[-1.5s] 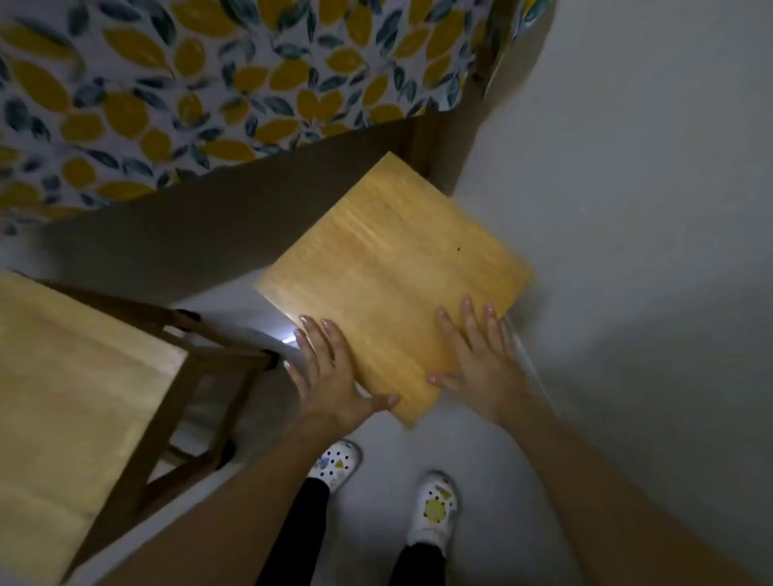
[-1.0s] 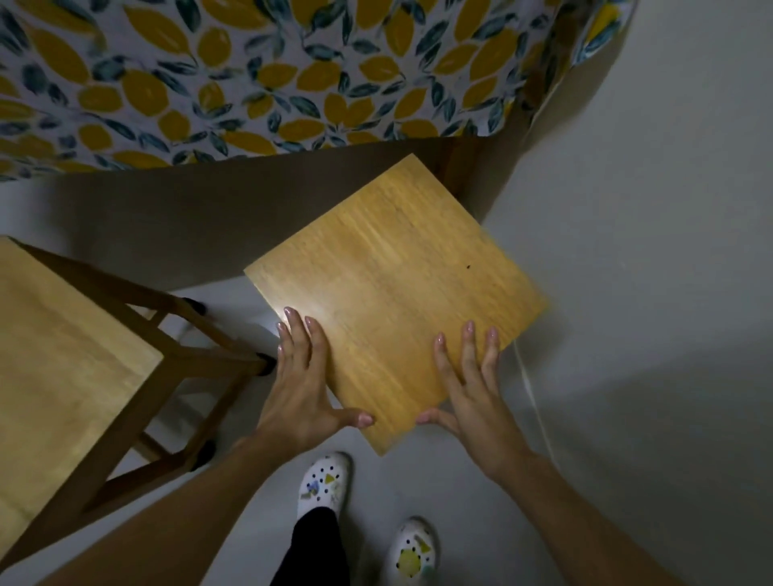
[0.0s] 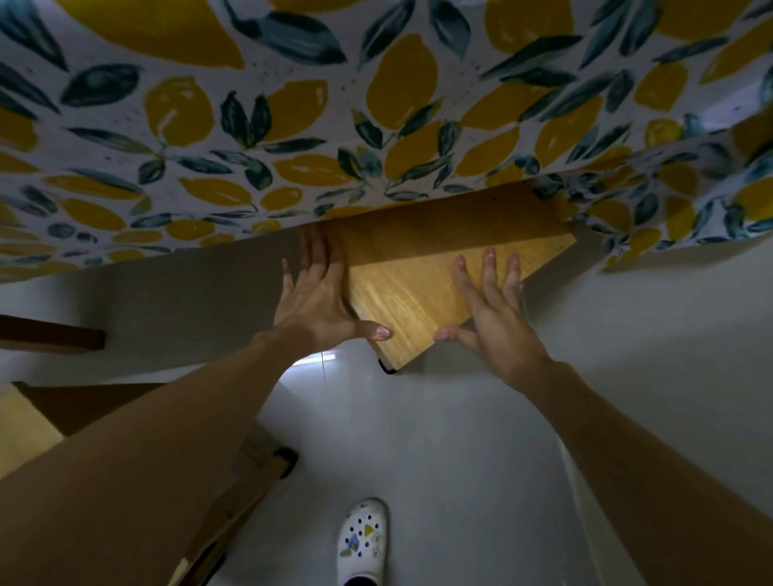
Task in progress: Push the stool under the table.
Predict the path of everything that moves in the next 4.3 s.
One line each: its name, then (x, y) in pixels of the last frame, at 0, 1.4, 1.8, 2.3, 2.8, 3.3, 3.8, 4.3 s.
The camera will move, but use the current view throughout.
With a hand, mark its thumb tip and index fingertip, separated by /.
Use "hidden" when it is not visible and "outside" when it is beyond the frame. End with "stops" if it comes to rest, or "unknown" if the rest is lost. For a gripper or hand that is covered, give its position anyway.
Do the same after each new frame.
square wooden stool: (435, 260) (404, 287) (404, 287) (404, 287) (404, 287) (404, 287) hidden hidden
square wooden stool: (42, 423) (185, 400) (225, 389) (211, 295) (213, 299) (243, 343) (243, 343) hidden
left hand: (392, 332)/(336, 229) outside outside outside outside unknown
right hand: (435, 334)/(462, 260) outside outside (14, 472)/(45, 379) (1, 421)/(46, 338) unknown

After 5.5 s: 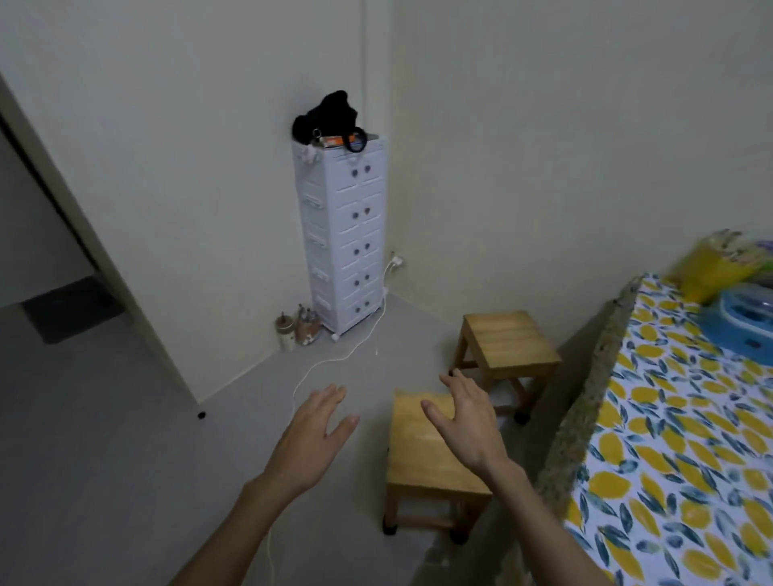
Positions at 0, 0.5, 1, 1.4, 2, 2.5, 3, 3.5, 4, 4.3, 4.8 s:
square wooden stool: (510, 343) (510, 343) (510, 343) (510, 343) (507, 341) (528, 357) (577, 377) stops
square wooden stool: (432, 447) (432, 447) (432, 447) (432, 447) (432, 447) (432, 447) (432, 447) (432, 447) (432, 447) (435, 438) (447, 453)
left hand: (353, 414)/(344, 383) (359, 289)/(362, 276) (412, 245)/(424, 243) (453, 251)/(466, 263) (482, 316)/(494, 314) (506, 326)/(519, 327) (554, 344)/(565, 343) (542, 345)/(553, 339) (464, 368)/(479, 370) (430, 389)/(450, 392) (442, 408)/(462, 404)
right hand: (424, 400)/(441, 375) (405, 297)/(425, 296) (446, 266)/(467, 265) (481, 289)/(497, 293) (488, 330)/(502, 341) (512, 340)/(528, 351) (564, 359)/(584, 370) (548, 359)/(567, 370) (449, 387)/(459, 405) (408, 405)/(415, 427) (419, 419)/(428, 447)

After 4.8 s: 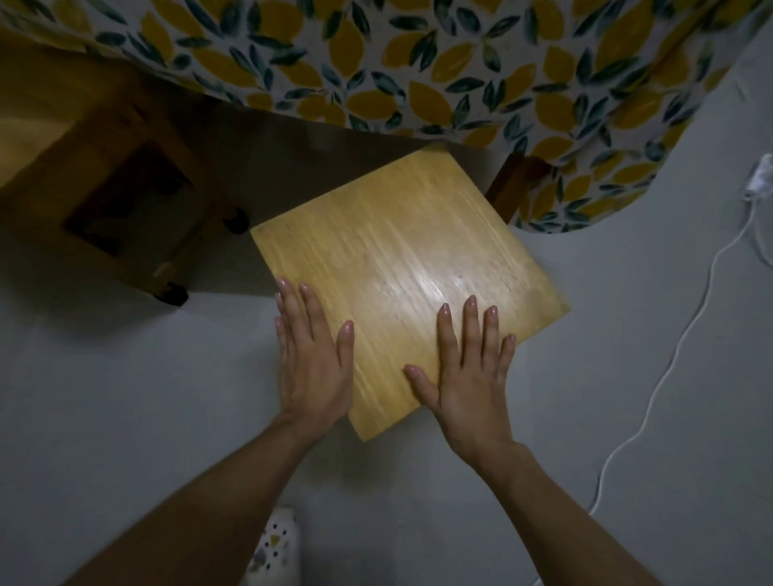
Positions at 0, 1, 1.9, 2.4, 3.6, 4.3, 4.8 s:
square wooden stool: (60, 133) (60, 133) (60, 133) (96, 150) (114, 178) (123, 181) (68, 206)
square wooden stool: (408, 284) (414, 168) (500, 259) stops
left hand: (348, 322)/(303, 284) (356, 127)/(317, 103) (99, 158)/(101, 129) outside outside outside (183, 161)/(195, 135)
right hand: (410, 361)/(448, 310) (410, 155)/(438, 123) (178, 165)/(223, 133) outside outside outside (249, 170)/(300, 147)

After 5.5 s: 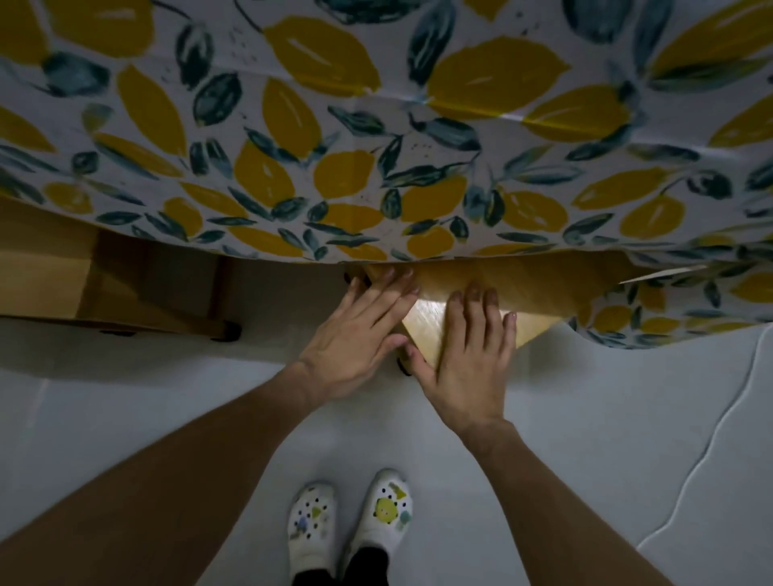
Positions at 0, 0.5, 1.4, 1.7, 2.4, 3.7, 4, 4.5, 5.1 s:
square wooden stool: (495, 296) (491, 304) (525, 375) (538, 341) (555, 302) outside outside outside hidden
left hand: (404, 331)/(415, 285) (414, 337)/(422, 291) (479, 442)/(454, 367) (505, 418)/(477, 344) (526, 348)/(502, 281) unknown
right hand: (413, 336)/(465, 295) (421, 348)/(465, 305) (531, 473)/(556, 390) (557, 440)/(573, 359) (570, 368)/(584, 296) unknown

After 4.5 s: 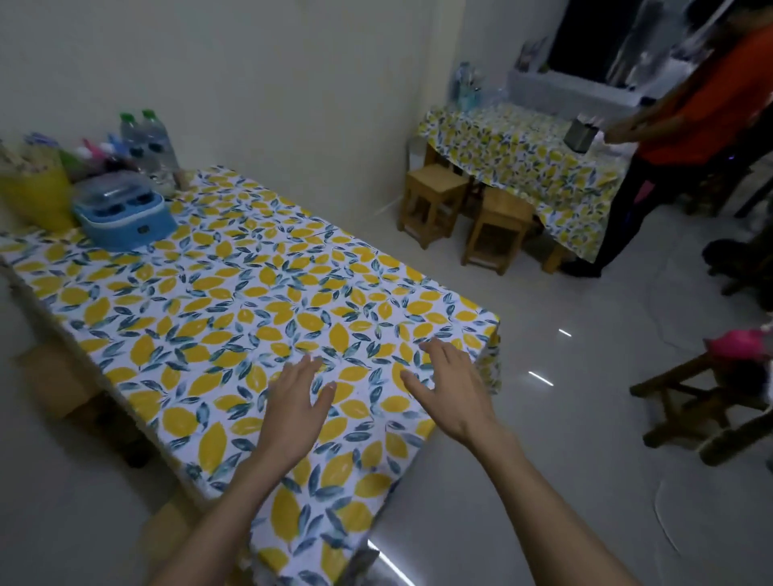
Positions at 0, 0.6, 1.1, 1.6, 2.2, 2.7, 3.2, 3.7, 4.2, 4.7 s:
square wooden stool: hidden hidden (295, 253) (295, 253) (295, 253) (295, 253) (288, 255) (298, 262) (300, 264) (277, 276)
left hand: (334, 380)/(322, 354) (432, 254)/(417, 245) (466, 208)/(451, 203) (416, 193)/(401, 188) (368, 175)/(352, 185) (336, 218)/(325, 233) (317, 255)/(304, 260) (326, 238)/(316, 246) (325, 235)/(318, 247) (304, 235)/(297, 246)
right hand: (404, 367)/(420, 342) (475, 231)/(471, 225) (485, 184)/(471, 182) (426, 160)/(411, 151) (353, 159)/(336, 158) (333, 209)/(317, 216) (321, 256)/(298, 253) (326, 240)/(306, 243) (322, 227)/(301, 233) (299, 230)/(278, 236)

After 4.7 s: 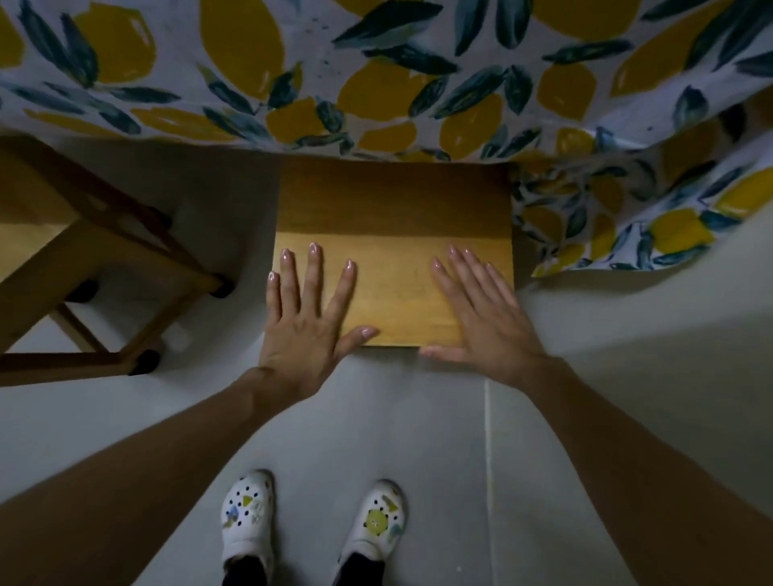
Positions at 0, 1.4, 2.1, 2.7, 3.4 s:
square wooden stool: (48, 242) (48, 242) (101, 236) (18, 253) (14, 221)
left hand: (369, 325)/(345, 262) outside outside outside outside
right hand: (419, 348)/(439, 260) outside/(53, 282) outside outside outside

